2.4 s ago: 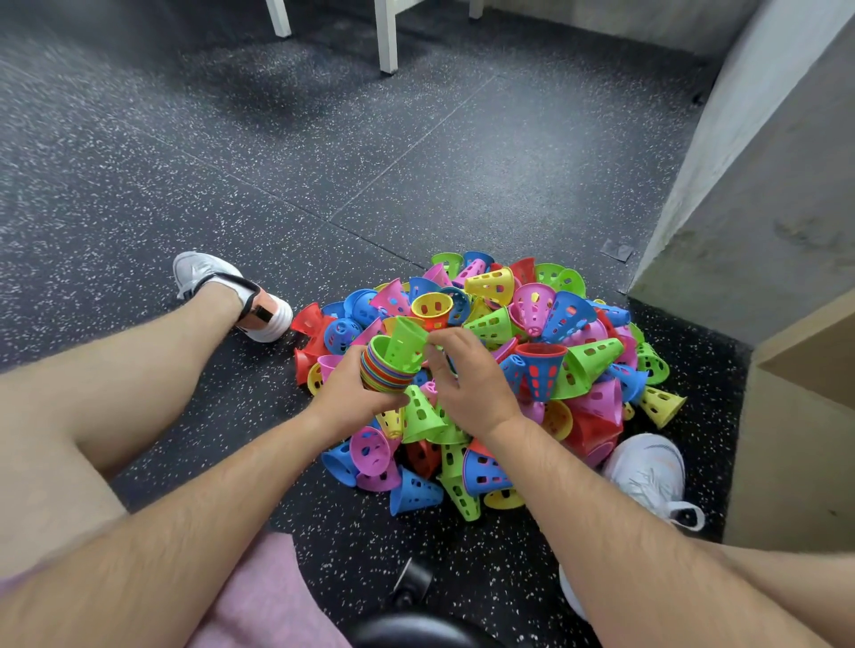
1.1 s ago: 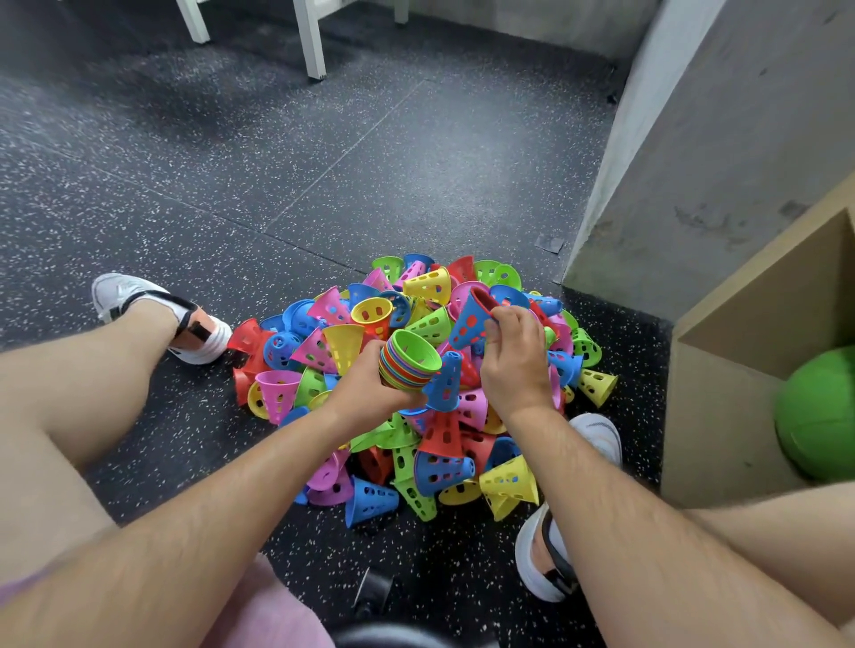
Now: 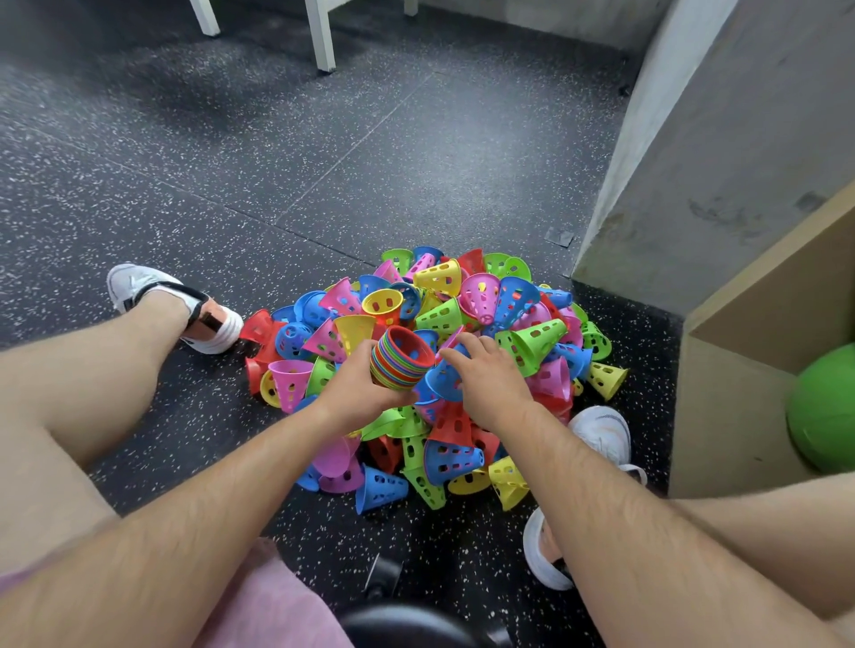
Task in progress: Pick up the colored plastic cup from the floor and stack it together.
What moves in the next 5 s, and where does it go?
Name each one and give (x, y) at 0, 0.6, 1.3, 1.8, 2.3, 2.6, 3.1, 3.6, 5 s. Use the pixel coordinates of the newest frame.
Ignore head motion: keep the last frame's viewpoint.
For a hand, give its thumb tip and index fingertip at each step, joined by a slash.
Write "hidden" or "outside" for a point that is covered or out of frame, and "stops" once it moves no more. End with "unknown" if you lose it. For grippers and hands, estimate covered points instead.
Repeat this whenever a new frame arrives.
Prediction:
stack of colored cups: (399, 359) (387, 349) (376, 348) (380, 351) (373, 363) (368, 362) (372, 355) (392, 350) (362, 345)
blue cup with red inside: (407, 349) (394, 338) hidden hidden hidden hidden hidden hidden hidden
blue perforated cup: (445, 379) (457, 315) (396, 301) (389, 339) (382, 350) (377, 348) hidden hidden hidden
blue cup with pink inside: (427, 399) (427, 399) (427, 399) (427, 399) (417, 390) (421, 337) (380, 341) (400, 337) hidden
red perforated cup: hidden (435, 345) (435, 345) (435, 345) (435, 345) (435, 345) (435, 345) (441, 340) (345, 312)
left hand: (416, 398)/(394, 356) (402, 388)/(378, 350) (400, 385)/(375, 349) (396, 391)/(377, 351) (391, 402)/(365, 363) (383, 401)/(364, 369) (391, 397)/(365, 357) (405, 388)/(381, 349) (380, 383)/(354, 348)
right hand: (464, 382)/(442, 344) (448, 328)/(470, 300) (406, 325)/(420, 317) (419, 350)/(421, 320) (422, 391)/(418, 384) (442, 338)/(442, 334) (406, 353)/(396, 340) (451, 337)/(455, 321) (419, 336)/(415, 323)

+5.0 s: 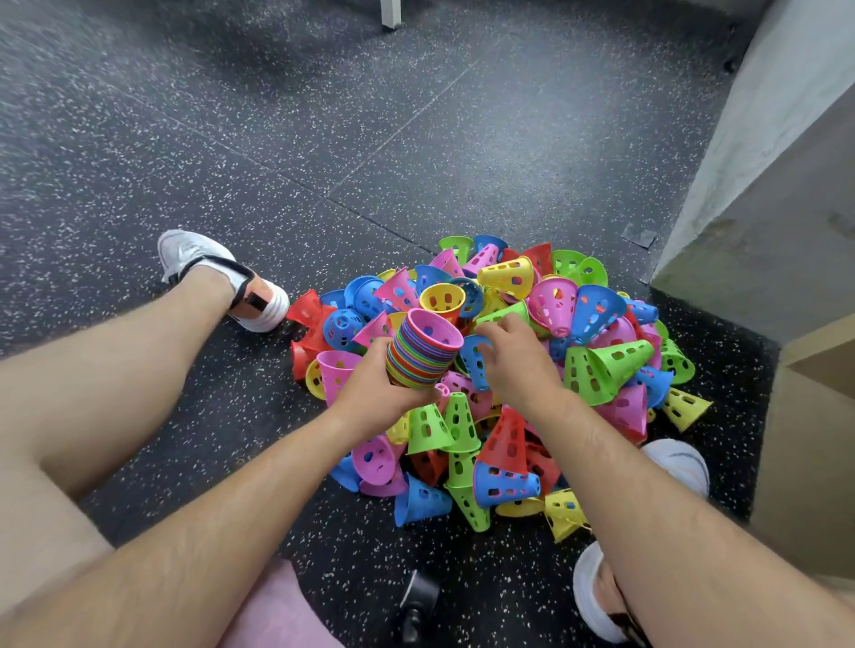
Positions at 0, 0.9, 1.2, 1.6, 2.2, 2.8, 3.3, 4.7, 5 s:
stack of colored cups: (422, 350) (425, 348) (435, 338) (505, 321) (496, 334) (481, 325) (497, 346) (455, 314) (465, 316)
blue perforated cup: (474, 361) (486, 287) (454, 320) (527, 300) (518, 314) hidden hidden hidden hidden
pink perforated cup: (552, 303) (552, 303) (552, 303) (549, 294) (547, 296) (491, 302) (509, 328) hidden hidden
blue perforated cup: (593, 313) (593, 313) (593, 313) (593, 313) (593, 313) (593, 313) (572, 317) (465, 293) (476, 296)
left hand: (439, 396)/(412, 352) (442, 394)/(419, 358) (453, 387)/(437, 368) (513, 373)/(492, 335) (510, 383)/(484, 342) (490, 378)/(470, 341) (509, 399)/(485, 367) (476, 364)/(448, 333) (477, 364)/(452, 332)
right hand: (484, 343)/(479, 327) (521, 288)/(517, 284) (479, 324)/(472, 325) (563, 288)/(558, 266) (564, 278)/(557, 281) (520, 311)/(509, 309) (587, 302)/(592, 285) (493, 292)/(486, 292) (528, 276)/(527, 274)

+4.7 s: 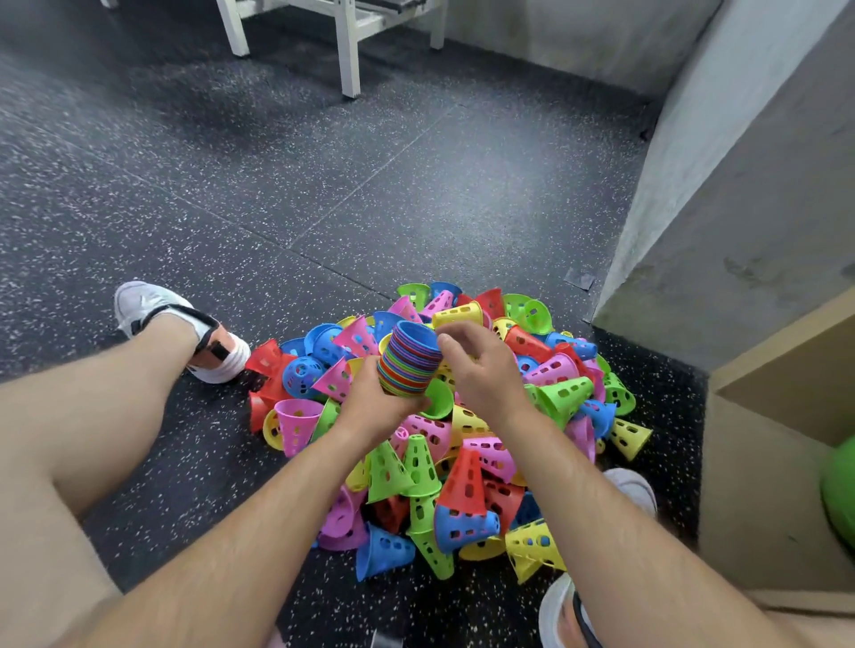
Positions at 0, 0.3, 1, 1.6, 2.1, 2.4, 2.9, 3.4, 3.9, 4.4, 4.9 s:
stack of colored cups: (409, 359) (419, 360) (416, 361) (427, 369) (468, 419) (474, 428) (465, 419) (445, 401) (446, 401) (421, 394) (406, 400)
blue perforated cup: (417, 339) (429, 338) (428, 337) (441, 355) hidden hidden hidden hidden hidden hidden hidden
yellow perforated cup: (458, 317) (457, 317) (460, 327) (444, 332) (483, 400) (490, 411) (481, 400) (471, 390) (462, 381) (433, 374) (418, 379)
green perforated cup: (566, 397) (566, 397) (566, 397) (567, 396) (567, 395) (566, 396) (555, 378) (462, 353) (461, 337) (460, 324) (460, 324)
left hand: (430, 406)/(403, 378) (432, 406)/(407, 377) (430, 406)/(405, 376) (440, 418)/(418, 387) (467, 471)/(457, 429) (474, 478)/(465, 439) (469, 472)/(453, 425) (451, 454)/(438, 435) (458, 452)/(432, 407) (438, 436)/(410, 408) (421, 447)/(395, 428)
right hand: (441, 338)/(435, 338) (475, 321)/(476, 320) (484, 330)/(482, 337) (472, 334)/(464, 334) (569, 411)/(570, 402) (553, 433)/(550, 415) (569, 397)/(569, 375) (498, 348)/(495, 340) (504, 372)/(499, 364) (457, 377)/(432, 347) (451, 372)/(444, 362)

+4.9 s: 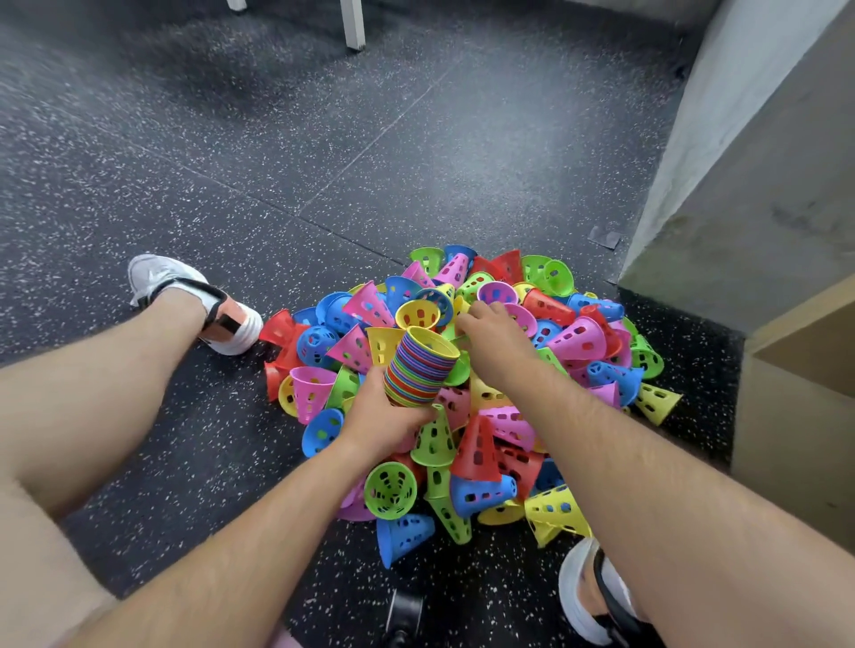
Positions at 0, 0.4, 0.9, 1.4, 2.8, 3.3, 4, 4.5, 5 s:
stack of colored cups: (419, 367) (428, 363) (466, 390) (472, 396) (417, 416) (409, 412) (402, 402) (379, 410) (374, 411)
green perforated cup: (462, 339) (470, 303) (486, 369) (491, 375) hidden hidden hidden hidden hidden
green perforated cup: hidden hidden (553, 375) (553, 381) (439, 396) (429, 391) hidden hidden hidden
red perforated cup: (477, 450) (477, 450) (477, 450) (477, 450) (474, 450) (489, 408) (423, 369) (401, 379) (396, 383)
left hand: (436, 414)/(409, 396) (449, 411)/(413, 387) (468, 447)/(452, 403) (481, 449)/(455, 399) (422, 475)/(398, 422) (415, 466)/(398, 426) (411, 458)/(401, 422) (392, 468)/(368, 418) (389, 471)/(364, 422)
right hand: (466, 338)/(459, 327) (503, 310)/(498, 303) (534, 377)/(537, 382) (571, 385)/(572, 415) (479, 494)/(485, 465) (514, 390)/(509, 391) (425, 362)/(430, 364) (422, 455)/(423, 396) (422, 456)/(434, 391)

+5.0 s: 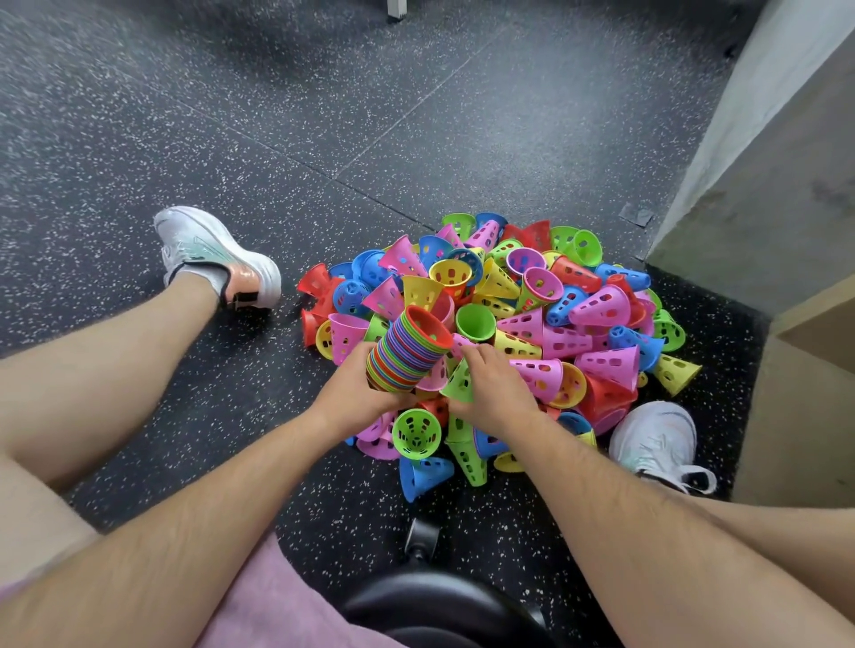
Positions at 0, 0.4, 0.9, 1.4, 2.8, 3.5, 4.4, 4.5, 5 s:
stack of colored cups: (407, 350) (399, 339) (406, 337) (404, 343) (385, 332) (372, 365) (373, 360) (372, 360) (377, 348)
red perforated cup: (427, 329) (415, 315) hidden hidden hidden hidden hidden hidden hidden
green perforated cup: (461, 382) (485, 329) (428, 300) (424, 322) (398, 306) hidden hidden hidden hidden
pink perforated cup: hidden (466, 374) (466, 374) (456, 391) (430, 258) (374, 359) (382, 349) (382, 349) hidden
green perforated cup: (417, 433) (417, 433) (417, 433) (417, 433) (417, 433) (411, 435) (461, 329) (458, 311) (396, 327)
left hand: (419, 404)/(397, 360) (405, 390)/(390, 351) (411, 393)/(398, 353) (411, 401)/(389, 352) (395, 386)/(378, 360) (370, 420)/(357, 375) (370, 415)/(364, 376) (371, 415)/(366, 380) (379, 403)/(369, 364)
right hand: (447, 399)/(461, 342) (489, 317)/(500, 307) (454, 282)/(440, 299) (453, 371)/(450, 337) (462, 240)/(449, 258) (421, 423)/(416, 426) (454, 334)/(484, 310) (465, 314)/(485, 291) (409, 323)/(407, 306)

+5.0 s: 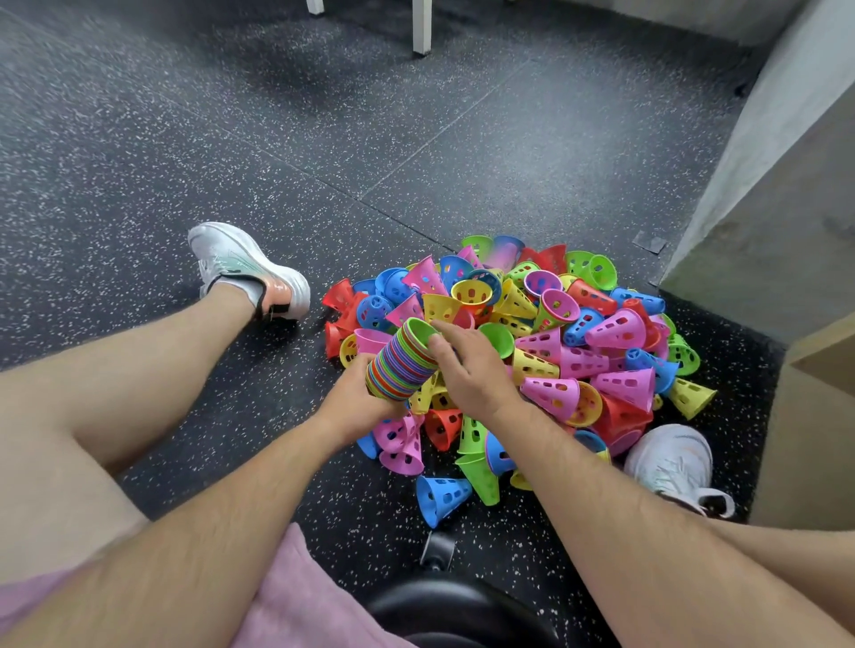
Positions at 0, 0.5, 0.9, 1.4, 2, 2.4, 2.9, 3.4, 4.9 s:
stack of colored cups: (403, 361) (399, 340) (391, 344) (404, 343) (493, 359) (482, 362) (470, 356) (473, 358) (500, 335)
green perforated cup: (422, 341) (414, 316) (407, 319) hidden hidden hidden hidden hidden hidden
yellow perforated cup: (441, 309) (436, 304) (440, 304) (422, 317) (516, 342) (505, 345) (492, 336) hidden hidden
pink perforated cup: (552, 395) (552, 395) (552, 395) (552, 395) (553, 395) (548, 379) (515, 317) (492, 338) hidden
yellow perforated cup: (534, 367) (534, 367) (534, 367) (534, 367) (534, 367) (534, 367) (534, 367) (523, 369) (519, 309)
left hand: (403, 413)/(395, 375) (399, 390)/(389, 354) (399, 392)/(382, 355) (402, 393)/(397, 358) (485, 413)/(472, 364) (470, 413)/(467, 373) (464, 410)/(458, 381) (472, 409)/(455, 369) (506, 385)/(494, 342)
right hand: (436, 337)/(433, 321) (443, 306)/(448, 285) (454, 300)/(452, 302) (439, 321)/(441, 325) (581, 384)/(599, 393) (577, 378)/(572, 387) (547, 327)/(536, 317) (540, 377)/(519, 343) (541, 307)/(533, 308)

